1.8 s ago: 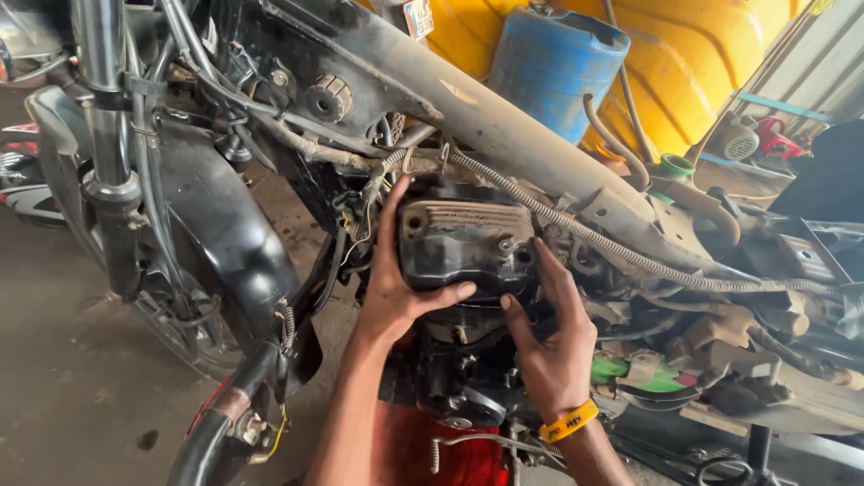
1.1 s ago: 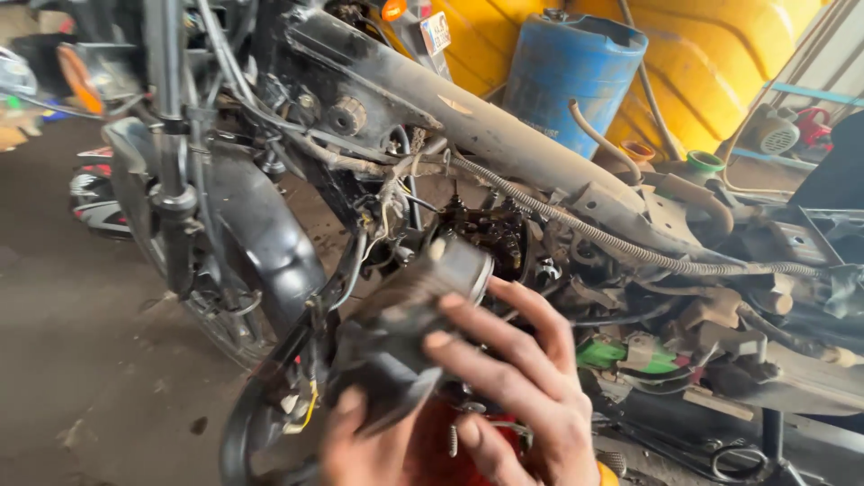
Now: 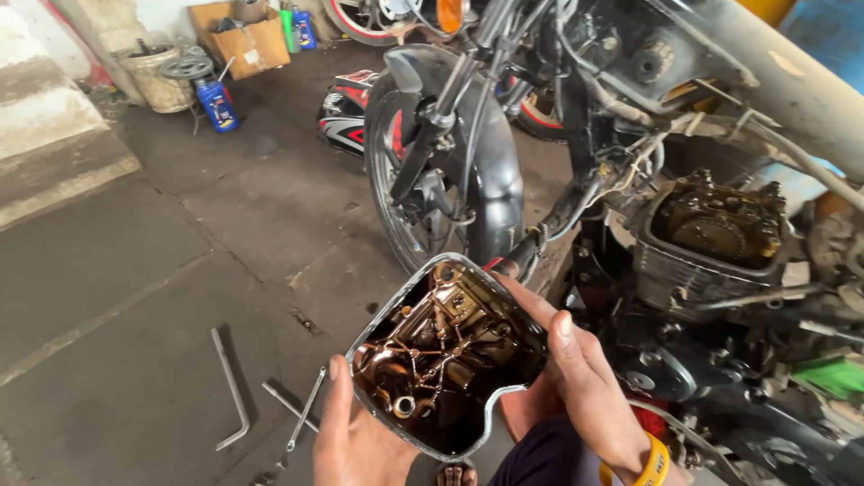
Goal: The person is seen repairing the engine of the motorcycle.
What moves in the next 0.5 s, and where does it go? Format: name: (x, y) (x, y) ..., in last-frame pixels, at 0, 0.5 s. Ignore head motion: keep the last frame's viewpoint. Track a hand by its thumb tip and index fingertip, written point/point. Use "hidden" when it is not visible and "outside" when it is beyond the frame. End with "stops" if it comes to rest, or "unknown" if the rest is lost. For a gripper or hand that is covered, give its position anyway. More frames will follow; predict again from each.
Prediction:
black metal engine valve cover: (445, 355) (460, 345)
left hand: (330, 355)/(399, 325) (383, 352)/(417, 316)
right hand: (559, 311)/(504, 286) (601, 303)/(513, 270)

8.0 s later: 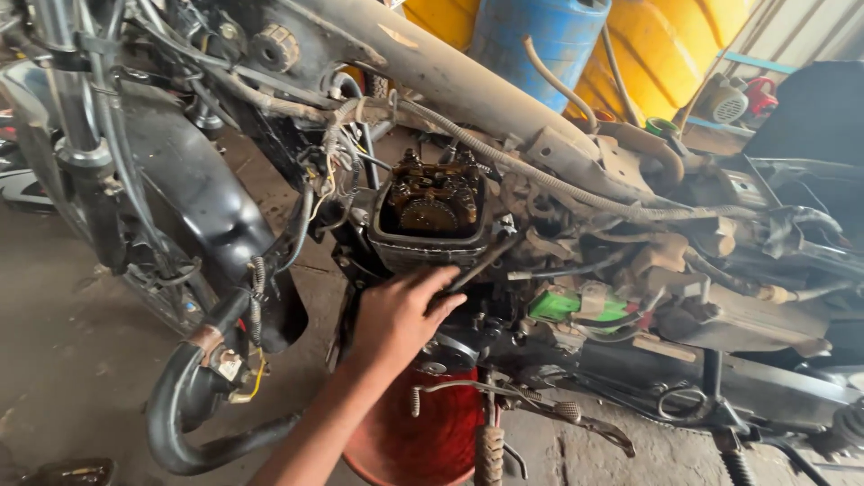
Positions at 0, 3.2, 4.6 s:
silver ring spanner: hidden (510, 429) (519, 354)
left hand: (459, 297)/(453, 271) outside/(429, 424) (503, 301)/(503, 303)

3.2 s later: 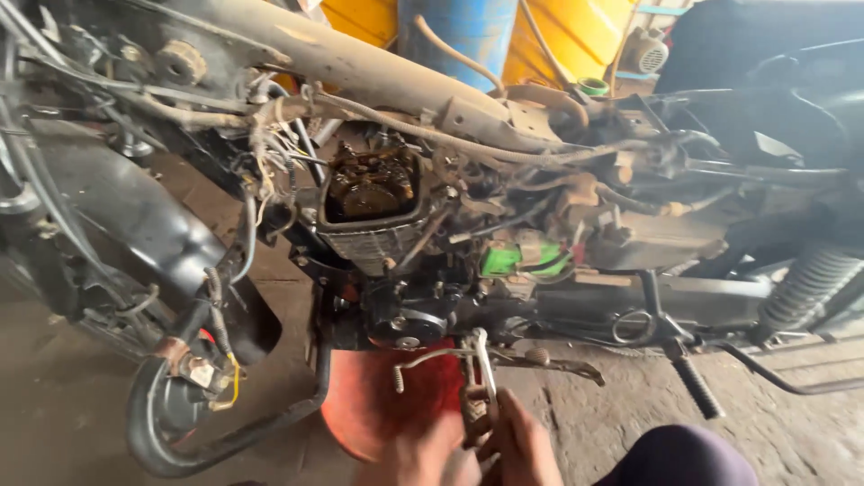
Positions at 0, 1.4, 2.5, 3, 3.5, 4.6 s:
silver ring spanner: (487, 377) (479, 306) (466, 285) hidden hidden (467, 291)
left hand: (429, 440)/(397, 373) (448, 258)/(451, 260) (418, 273)/(408, 262) (416, 276)/(409, 261) (414, 273)/(408, 262) (411, 264)/(398, 256)
right hand: (491, 408)/(486, 386) (476, 327)/(481, 290) (463, 305)/(466, 266) (454, 305)/(457, 276) (456, 289)/(468, 267) (468, 314)/(475, 278)

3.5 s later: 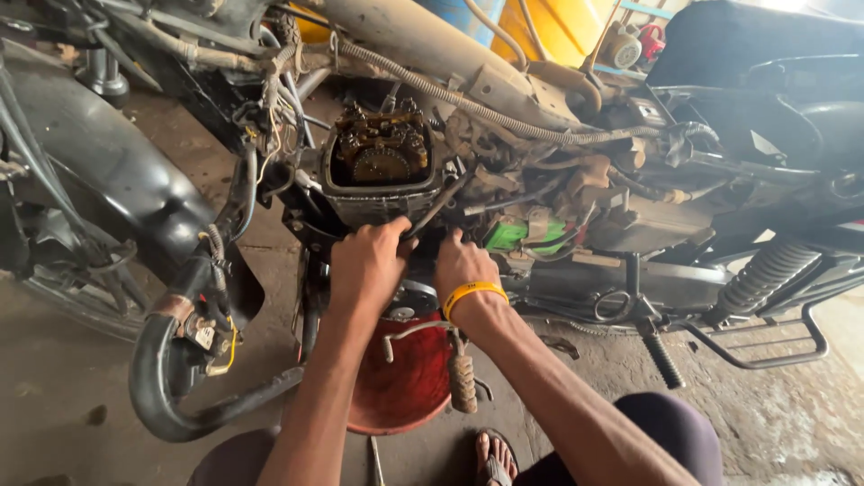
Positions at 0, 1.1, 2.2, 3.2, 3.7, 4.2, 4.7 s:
silver ring spanner: hidden (458, 261) (462, 248) (459, 258) (457, 262) (455, 261) (452, 242)
left hand: (411, 241)/(404, 229) (411, 231)/(397, 223) (410, 232)/(395, 226) (409, 235)/(394, 232) (413, 235)/(397, 228) (409, 239)/(394, 227) (429, 212)/(439, 169)
right hand: (449, 259)/(459, 237) (459, 283)/(466, 248) (468, 265)/(463, 238) (450, 259)/(457, 246) (459, 306)/(471, 254) (453, 298)/(464, 251) (456, 279)/(462, 229)

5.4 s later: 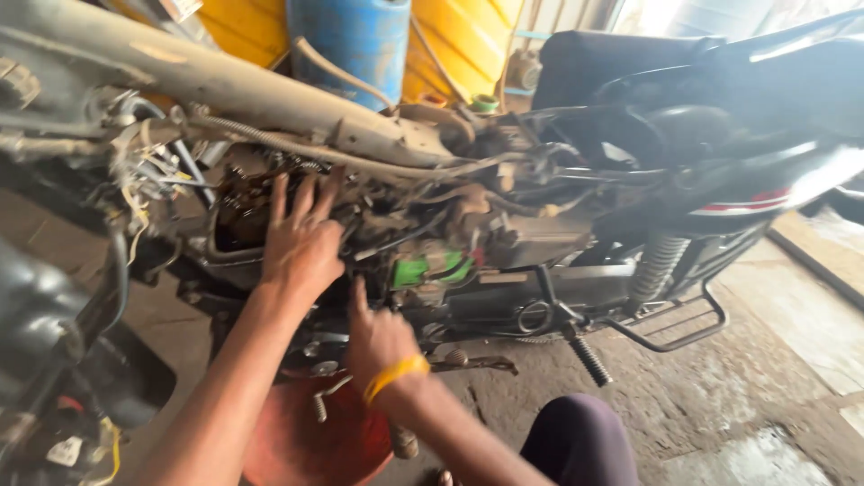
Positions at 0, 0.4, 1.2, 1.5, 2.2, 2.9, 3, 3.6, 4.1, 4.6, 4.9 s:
left hand: (331, 260)/(332, 238) (327, 257)/(332, 240) (328, 254)/(333, 239) (326, 252)/(340, 232) (320, 260)/(340, 236) (336, 264)/(333, 240) (333, 264)/(332, 242) (325, 262)/(325, 254) (328, 257)/(335, 246) (322, 260)/(350, 215) (327, 255)/(344, 218)
right hand: (366, 333)/(367, 278) (373, 324)/(369, 270) (371, 320)/(366, 270) (370, 313)/(360, 273) (382, 315)/(372, 270) (367, 320)/(364, 292) (362, 330)/(364, 299) (383, 358)/(380, 297) (372, 349)/(380, 292) (366, 326)/(366, 288) (386, 349)/(387, 292)

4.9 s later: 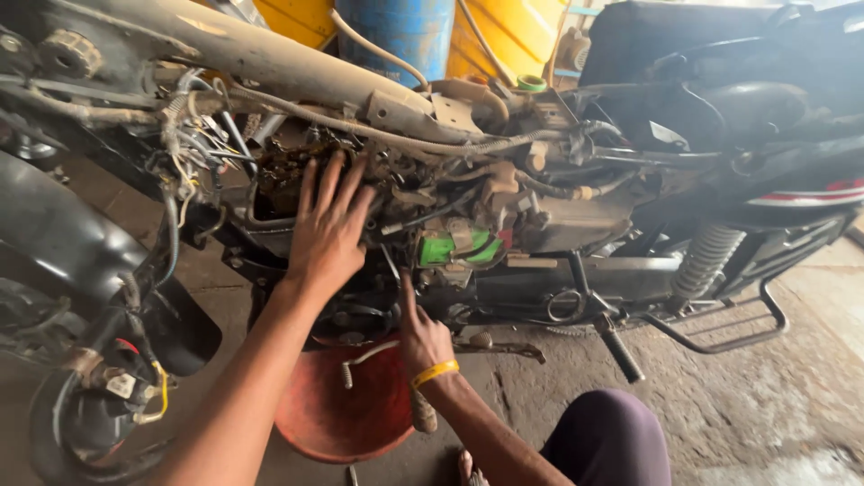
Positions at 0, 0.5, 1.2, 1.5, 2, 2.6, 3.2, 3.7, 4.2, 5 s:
silver ring spanner: (394, 270) (414, 313) (420, 333) (427, 338) hidden hidden hidden hidden hidden hidden
left hand: (353, 232)/(371, 195) (357, 255)/(358, 256) (359, 242)/(361, 251) (359, 249)/(363, 257) (377, 266)/(380, 254) (392, 261)/(387, 239) (416, 257)/(383, 230) (447, 297)/(407, 236) (369, 270)/(376, 263) (367, 295)/(370, 293)
right hand: (410, 327)/(412, 271) (430, 373)/(429, 312) (427, 382)/(426, 333) (439, 394)/(434, 351) unknown

